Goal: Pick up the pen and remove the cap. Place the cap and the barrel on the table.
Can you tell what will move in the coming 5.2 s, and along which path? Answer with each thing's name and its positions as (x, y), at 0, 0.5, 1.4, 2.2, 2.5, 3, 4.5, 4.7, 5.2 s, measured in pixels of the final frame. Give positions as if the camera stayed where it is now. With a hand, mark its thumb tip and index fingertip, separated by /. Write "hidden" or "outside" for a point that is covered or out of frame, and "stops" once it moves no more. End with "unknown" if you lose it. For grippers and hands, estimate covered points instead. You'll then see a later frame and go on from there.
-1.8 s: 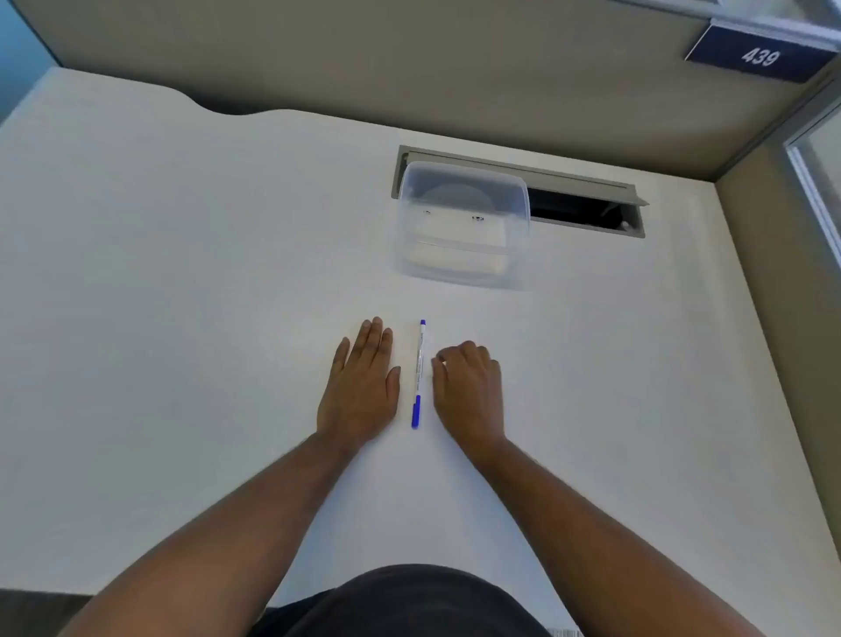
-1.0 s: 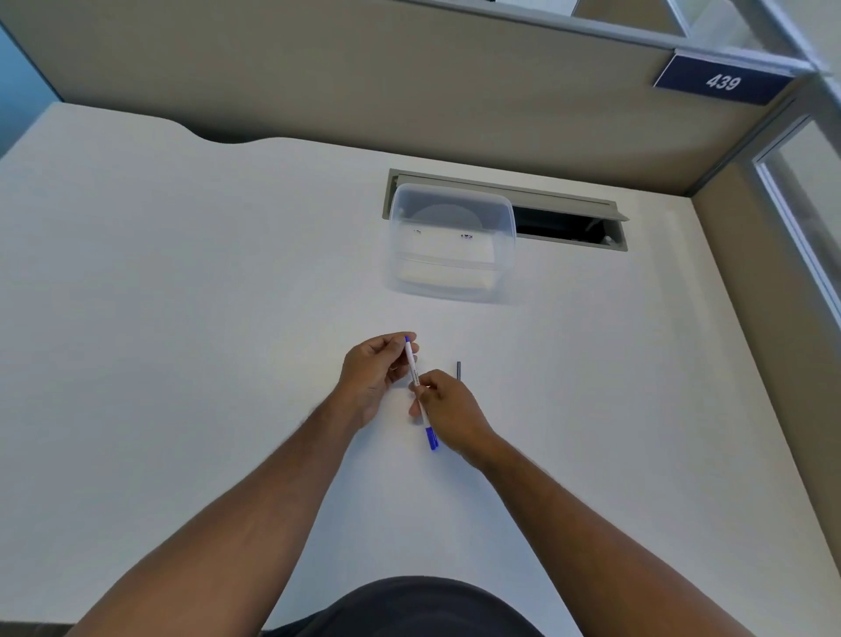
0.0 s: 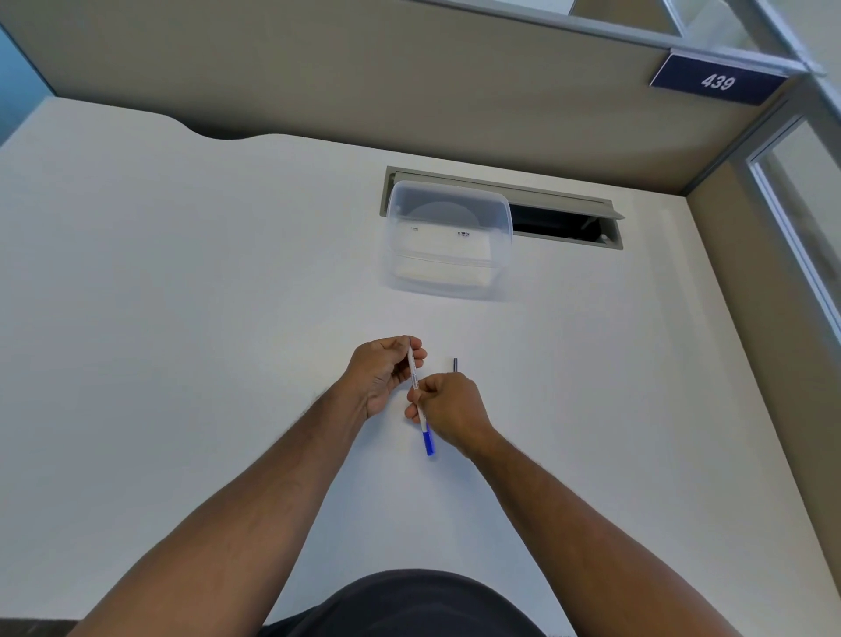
white pen barrel with blue end: (419, 399) (415, 400) (424, 364) (420, 364) (420, 377) (429, 416) (451, 343) (439, 349) (450, 354)
small blue pen cap: hidden hidden hidden hidden hidden (383, 331) (393, 370) stops
left hand: (406, 343)/(420, 346) (401, 345)/(422, 346) (409, 338)/(422, 343) (408, 337)/(419, 342) (401, 338)/(414, 342) (375, 317)/(387, 321) (372, 354)/(379, 338) stops
right hand: (415, 391)/(413, 400) (413, 389)/(402, 399) (433, 382)/(430, 397) (431, 382)/(416, 397) (415, 377)/(413, 393) (416, 407)/(420, 416) (450, 351)/(437, 350) (446, 361)/(438, 367) (450, 358)/(444, 374)

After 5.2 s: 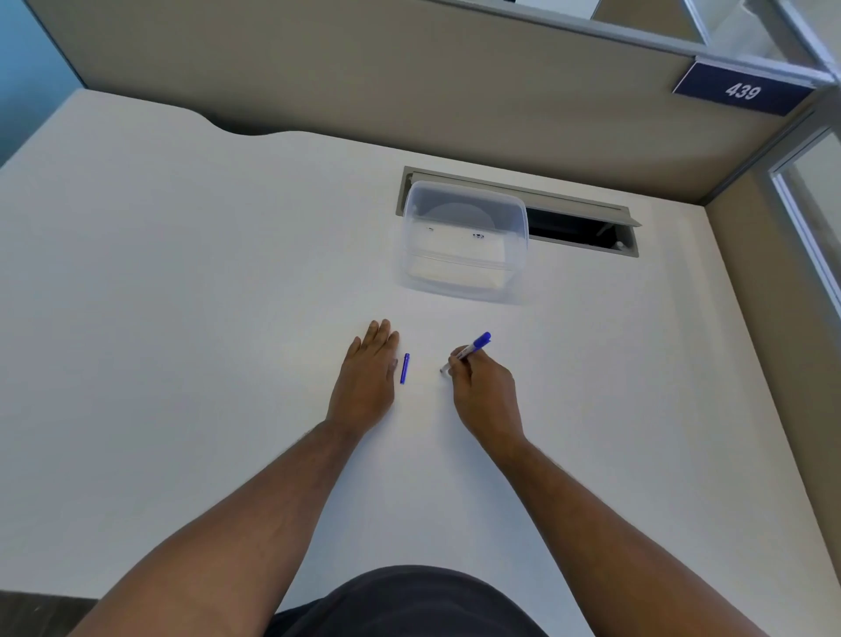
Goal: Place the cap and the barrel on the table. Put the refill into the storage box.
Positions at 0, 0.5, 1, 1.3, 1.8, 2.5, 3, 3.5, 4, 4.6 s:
white pen barrel with blue end: (467, 352) (479, 362) (465, 405) (453, 399) (449, 390) (448, 389) (448, 389) (448, 389) (448, 389) (447, 397)
thin dark pen refill: (443, 373) (444, 361) (431, 381) (431, 381) (431, 381) (431, 357) (459, 244) (458, 232) (457, 280) (457, 280)
right hand: (462, 359)/(455, 374) (464, 367)/(458, 366) (475, 415)/(460, 381) (471, 407)/(452, 376) (462, 390)/(455, 383) (439, 376)/(441, 382) (477, 254)/(472, 248) (491, 233)/(474, 230) (489, 250)/(482, 255) (457, 359)/(461, 364)

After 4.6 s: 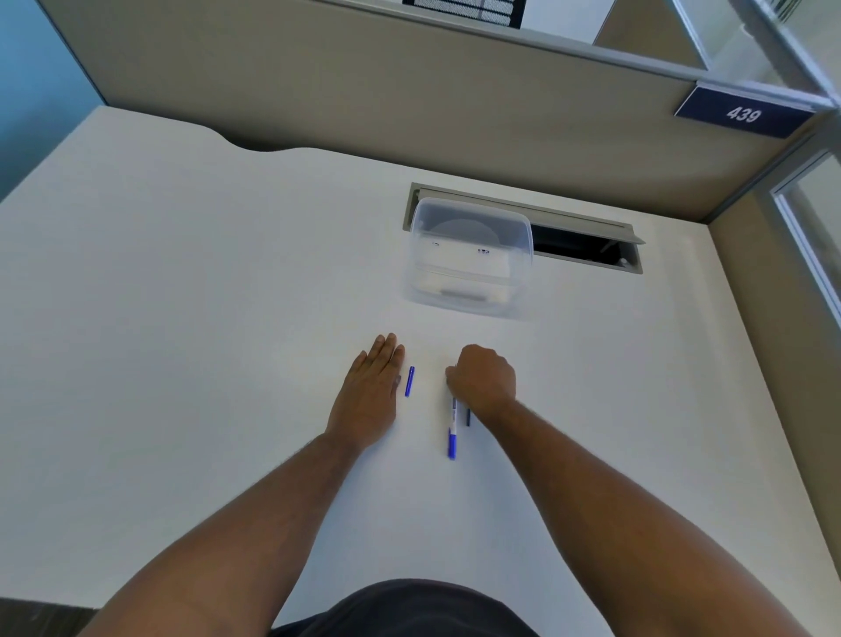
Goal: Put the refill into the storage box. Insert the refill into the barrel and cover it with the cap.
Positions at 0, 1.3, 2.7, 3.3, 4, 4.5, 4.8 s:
white pen barrel with blue end: (453, 412) (424, 385) (403, 430) (402, 428) (368, 402) (364, 374) (384, 375)
small blue pen cap: (410, 381) (410, 381) (410, 381) (410, 381) (410, 381) (413, 405) (441, 354)
thin dark pen refill: (468, 416) (468, 416) (470, 367) (463, 365) hidden hidden hidden
left hand: (390, 375)/(397, 345) (408, 380)/(410, 354) (403, 417)/(416, 408) (405, 417)/(418, 409) (382, 389)/(389, 377) (378, 368)/(380, 355) (401, 370)/(399, 362)
right hand: (461, 372)/(465, 378) (502, 385)/(496, 389) (453, 364)/(457, 355) (446, 365)/(471, 336) (432, 379)/(422, 357) (440, 413)/(429, 411) (451, 366)/(450, 364)

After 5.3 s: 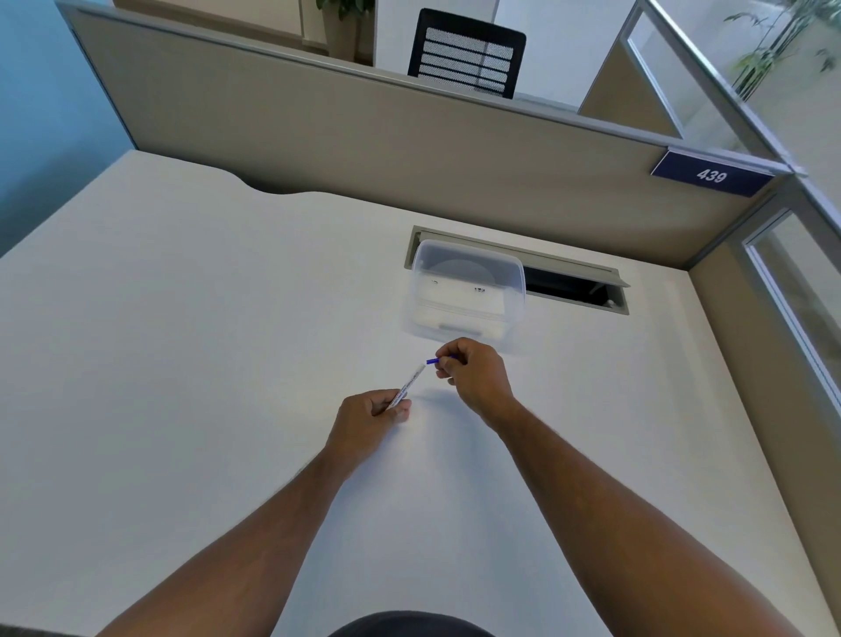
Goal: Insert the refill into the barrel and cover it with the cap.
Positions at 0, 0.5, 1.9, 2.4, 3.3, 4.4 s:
white pen barrel with blue end: (399, 397) (404, 400) (413, 404) (417, 394) (425, 397) (451, 444)
small blue pen cap: (435, 360) (440, 364) (456, 361) hidden hidden (455, 390)
left hand: (405, 411)/(408, 405) (412, 411)/(415, 405) (410, 416)/(419, 403) (419, 405)/(427, 393) (422, 408)/(435, 404) (407, 416)/(408, 379)
right hand: (450, 362)/(441, 361) (453, 365)/(443, 366) (448, 365)/(449, 352) (447, 355)/(441, 358) (454, 355)/(450, 368) (450, 404)/(458, 412)

